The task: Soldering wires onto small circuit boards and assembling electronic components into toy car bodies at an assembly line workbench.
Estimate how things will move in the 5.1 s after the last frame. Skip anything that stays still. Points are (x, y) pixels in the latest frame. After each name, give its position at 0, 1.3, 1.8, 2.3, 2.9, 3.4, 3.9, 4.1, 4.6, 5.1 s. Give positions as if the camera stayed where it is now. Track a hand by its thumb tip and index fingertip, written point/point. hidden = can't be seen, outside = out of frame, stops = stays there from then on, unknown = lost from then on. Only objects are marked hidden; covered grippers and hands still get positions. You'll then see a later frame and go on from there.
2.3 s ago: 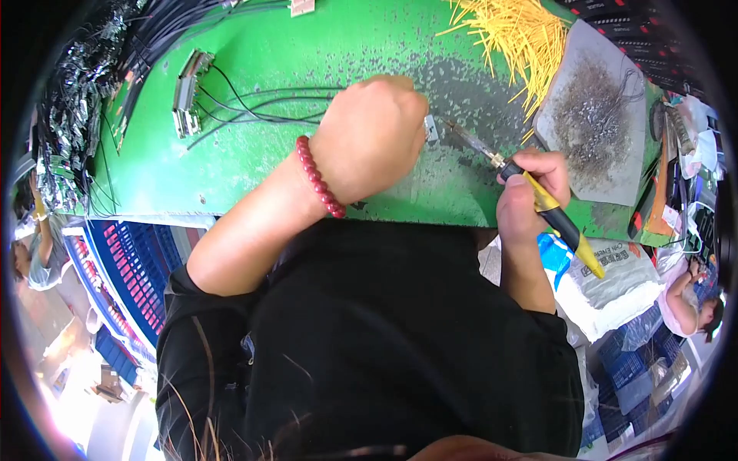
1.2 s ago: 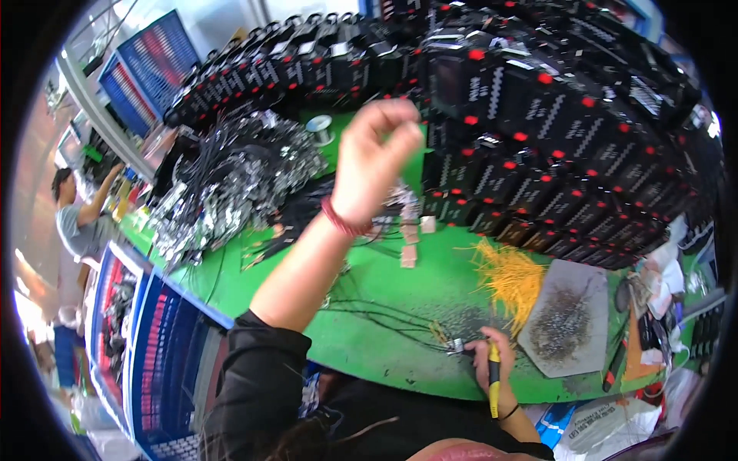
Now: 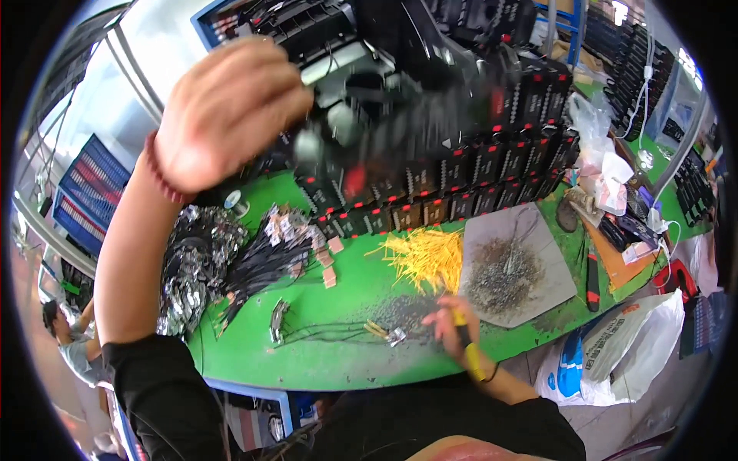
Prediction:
yellow and black soldering iron: (462, 330) (401, 278) (395, 274) (430, 319) (430, 328) (433, 328) (434, 329) (431, 331) stops
black plastic toy car body: (404, 121) (375, 292) (364, 278) (350, 297) stops
left hand: (277, 107)/(297, 83) (354, 288)/(351, 274) (374, 313)/(376, 309) (387, 323)/(385, 325) stops
right hand: (439, 315)/(437, 302) (387, 260)/(383, 257) (382, 256)/(371, 258) (404, 311)/(406, 294) (406, 320)/(407, 304) (408, 323)/(408, 307) (409, 324)/(412, 307) (408, 325)/(409, 308) (405, 327)/(404, 313) (408, 325)/(410, 309)

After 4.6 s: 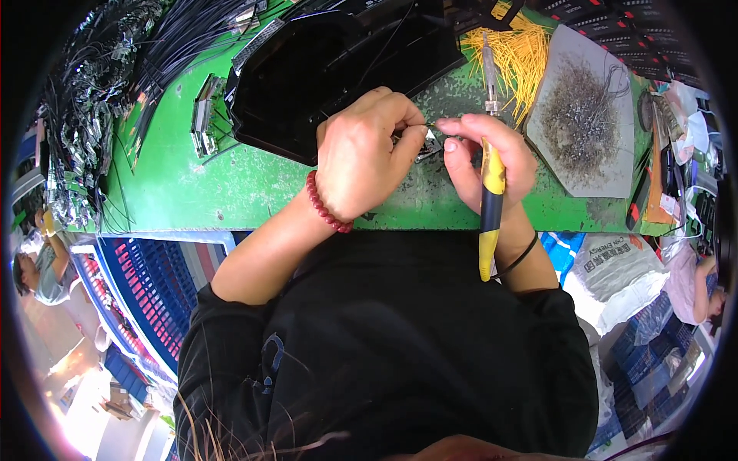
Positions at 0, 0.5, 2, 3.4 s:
yellow and black soldering iron: (492, 171) (497, 172) (458, 165) (623, 204)
left hand: (416, 126)/(410, 126) (415, 126)/(409, 124) (416, 139)/(416, 133) (396, 138)/(394, 139)
right hand: (446, 140)/(461, 117) (456, 139)/(477, 115) (436, 151)/(429, 123) (615, 173)/(618, 171)

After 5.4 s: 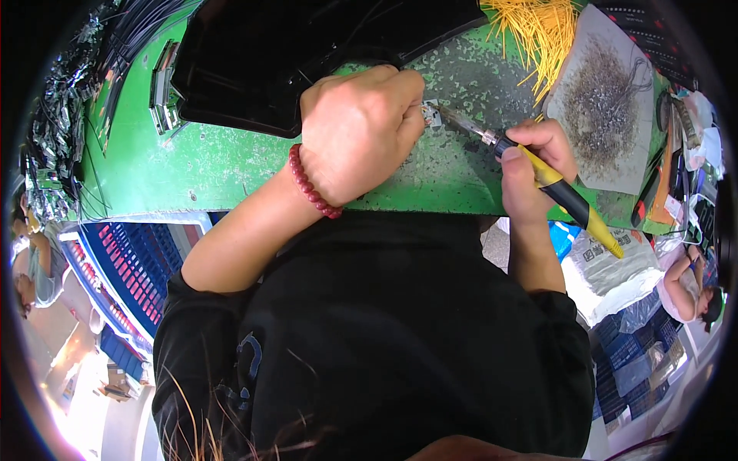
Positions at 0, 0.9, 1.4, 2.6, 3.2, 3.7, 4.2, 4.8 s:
yellow and black soldering iron: (537, 173) (499, 159) (471, 150) (536, 188) (540, 191) (539, 193) (533, 194) (535, 201)
left hand: (406, 101)/(404, 106) (409, 104)/(406, 107) (413, 104)/(410, 104) (416, 108)/(413, 114) (418, 107)/(418, 111) (413, 108)/(416, 114) (414, 107)/(409, 112) (408, 118)/(410, 125)
right hand: (503, 152)/(510, 139) (456, 129)/(463, 100) (435, 127)/(445, 92) (496, 159)/(506, 146) (505, 164)/(518, 150) (500, 164)/(515, 152) (494, 163)/(514, 148) (499, 171)/(510, 159)

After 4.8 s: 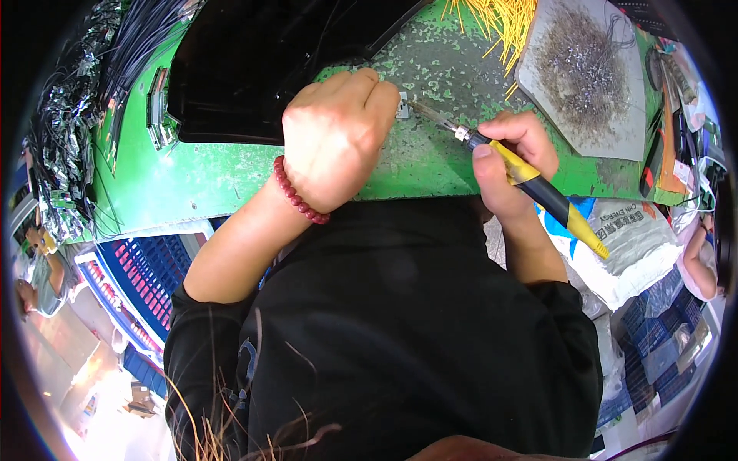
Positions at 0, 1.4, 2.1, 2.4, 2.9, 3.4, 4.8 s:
yellow and black soldering iron: (518, 171) (471, 136) (464, 140) (461, 131) (547, 174) (521, 172) (533, 170)
left hand: (375, 107)/(375, 112) (388, 109)/(385, 99) (392, 108)/(392, 102) (390, 105)/(384, 106) (393, 104)/(387, 107) (391, 105)/(387, 108) (384, 112)/(387, 108)
right hand: (473, 145)/(484, 131) (418, 104)/(424, 77) (423, 131)/(414, 101) (421, 129)/(422, 81) (523, 151)/(506, 102) (476, 154)/(492, 139) (494, 159)/(509, 133)

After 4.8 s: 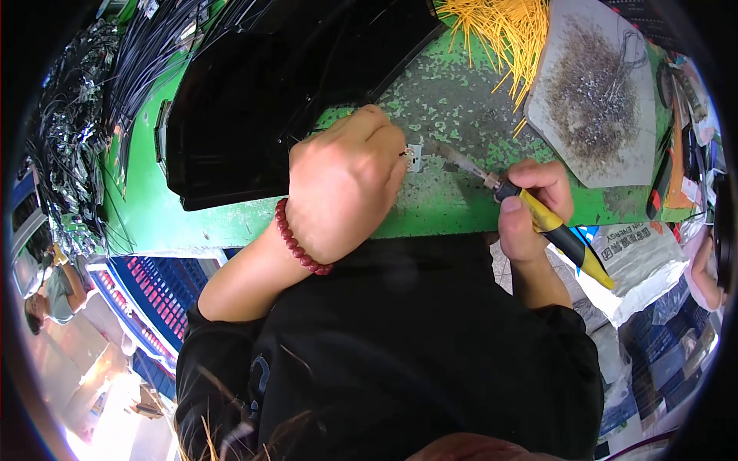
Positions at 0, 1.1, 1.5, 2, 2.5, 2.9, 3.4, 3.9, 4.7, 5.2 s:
yellow and black soldering iron: (537, 214) (481, 178) (477, 182) (479, 186) (496, 185) (496, 193) (477, 187) (473, 188) (512, 207) (517, 198)
black plastic toy car body: (283, 83) (301, 42) (294, 69) (294, 69) (296, 54) (287, 58) (299, 60) stops
small white circuit board with wires: (413, 158) (420, 133) (417, 133) (415, 135) (414, 145) (414, 145) (409, 148) (407, 150) (409, 158) hidden
left hand: (391, 153)/(393, 150) (356, 135)/(349, 126) (386, 151)/(391, 135) (397, 142)/(395, 139) (339, 137)/(334, 115) (346, 128)/(329, 121) (347, 140)/(323, 147) (340, 103)/(375, 70) (381, 133)/(389, 125) (411, 167)/(422, 156)
right hand: (499, 203)/(516, 174) (450, 145)/(450, 135) (445, 150)/(443, 137) (441, 153)/(441, 137) (457, 148)/(451, 124) (454, 155)/(451, 130) (437, 156)/(433, 142) (436, 154)/(431, 142) (452, 174)/(480, 146) (464, 168)/(477, 136)

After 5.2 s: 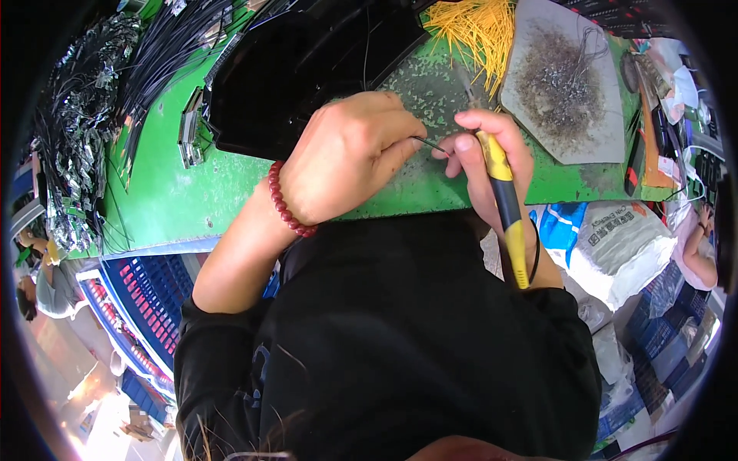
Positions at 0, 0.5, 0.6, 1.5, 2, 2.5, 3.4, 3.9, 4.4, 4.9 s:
yellow and black soldering iron: (496, 164) (501, 171) (507, 164) (504, 167) (505, 168) (498, 164) (549, 181) (614, 194) (617, 168) (548, 189)
left hand: (406, 143)/(414, 132) (415, 149)/(417, 140) (412, 146)/(412, 140) (415, 143)/(411, 142) (419, 142)/(415, 140) (411, 136)/(410, 134) (398, 137)/(396, 133) (387, 142)/(387, 137) (386, 145)/(388, 139) (392, 142)/(392, 138)
right hand: (449, 143)/(458, 116) (438, 159)/(463, 118) (440, 162)/(470, 114) (438, 159)/(471, 110) (442, 155)/(479, 107) (437, 150)/(465, 107) (544, 165)/(520, 116) (597, 156)/(606, 158) (599, 129)/(604, 133) (525, 168)/(530, 160)

